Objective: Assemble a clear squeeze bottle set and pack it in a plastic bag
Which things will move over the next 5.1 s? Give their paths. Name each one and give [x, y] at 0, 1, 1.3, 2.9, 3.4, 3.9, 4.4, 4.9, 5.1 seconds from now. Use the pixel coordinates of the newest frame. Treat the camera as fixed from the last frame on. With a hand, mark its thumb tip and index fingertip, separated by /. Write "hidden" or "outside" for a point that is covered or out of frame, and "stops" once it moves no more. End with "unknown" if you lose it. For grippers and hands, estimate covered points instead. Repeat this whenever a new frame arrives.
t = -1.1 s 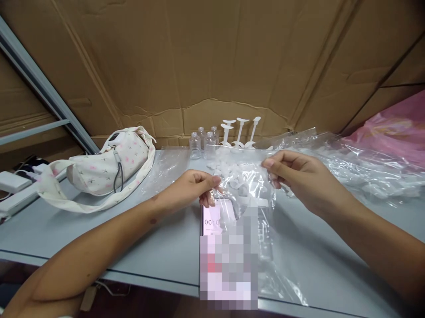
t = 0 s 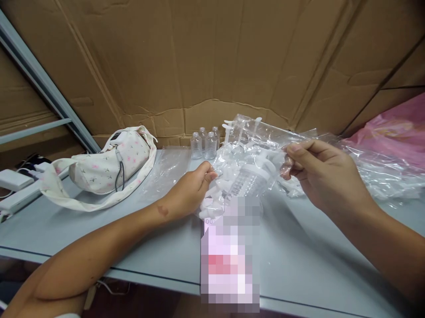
clear zip bag filled with bottle set: [246, 168] [241, 154] [237, 153] [296, 165] stops
clear ribbed squeeze bottle: [196, 146] [196, 146] [196, 146] [197, 143] [198, 143] [204, 163] [208, 188] [210, 200] [211, 201]
white nozzle cap: hidden hidden hidden hidden hidden hidden [239, 185] [239, 192] [240, 194]
left hand: [215, 173]/[210, 183] [211, 160]/[205, 171] [209, 160]/[204, 171] [199, 153]/[199, 136] [201, 149]/[198, 134] [207, 172]/[212, 154] [213, 197]/[226, 172] [217, 212]/[220, 189] [219, 213]/[223, 192]
right hand: [282, 145]/[293, 156] [255, 172]/[260, 181] [254, 177]/[243, 172] unknown

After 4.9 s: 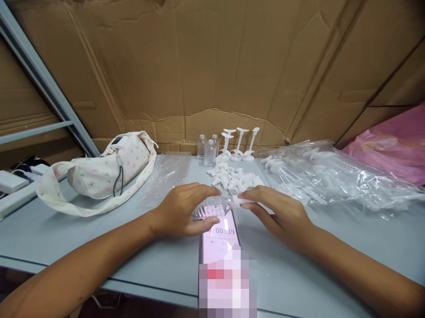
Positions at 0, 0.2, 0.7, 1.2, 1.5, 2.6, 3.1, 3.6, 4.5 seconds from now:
clear ribbed squeeze bottle: [211, 208] [212, 209] [212, 209] [214, 205] [212, 210] [217, 191] [219, 193] [218, 193] [237, 205]
white nozzle cap: [239, 201] [240, 203] [239, 201] [240, 205] [239, 204] [245, 201] [245, 200] [247, 205] [249, 240]
left hand: [217, 219]/[220, 197] [220, 221]/[224, 200] [219, 220]/[225, 199] [217, 218]/[229, 208] [221, 223]/[226, 199] [212, 184]/[211, 183] [215, 201]/[213, 183] [212, 180]/[211, 187] [260, 193]/[243, 173]
right hand: [246, 204]/[237, 203] [248, 205]/[241, 208] [243, 203]/[240, 207] [238, 196]/[252, 215] [236, 211]/[234, 204] [242, 205]/[240, 200] [240, 195]/[254, 215] [241, 209]/[240, 212] [246, 216]/[240, 167]

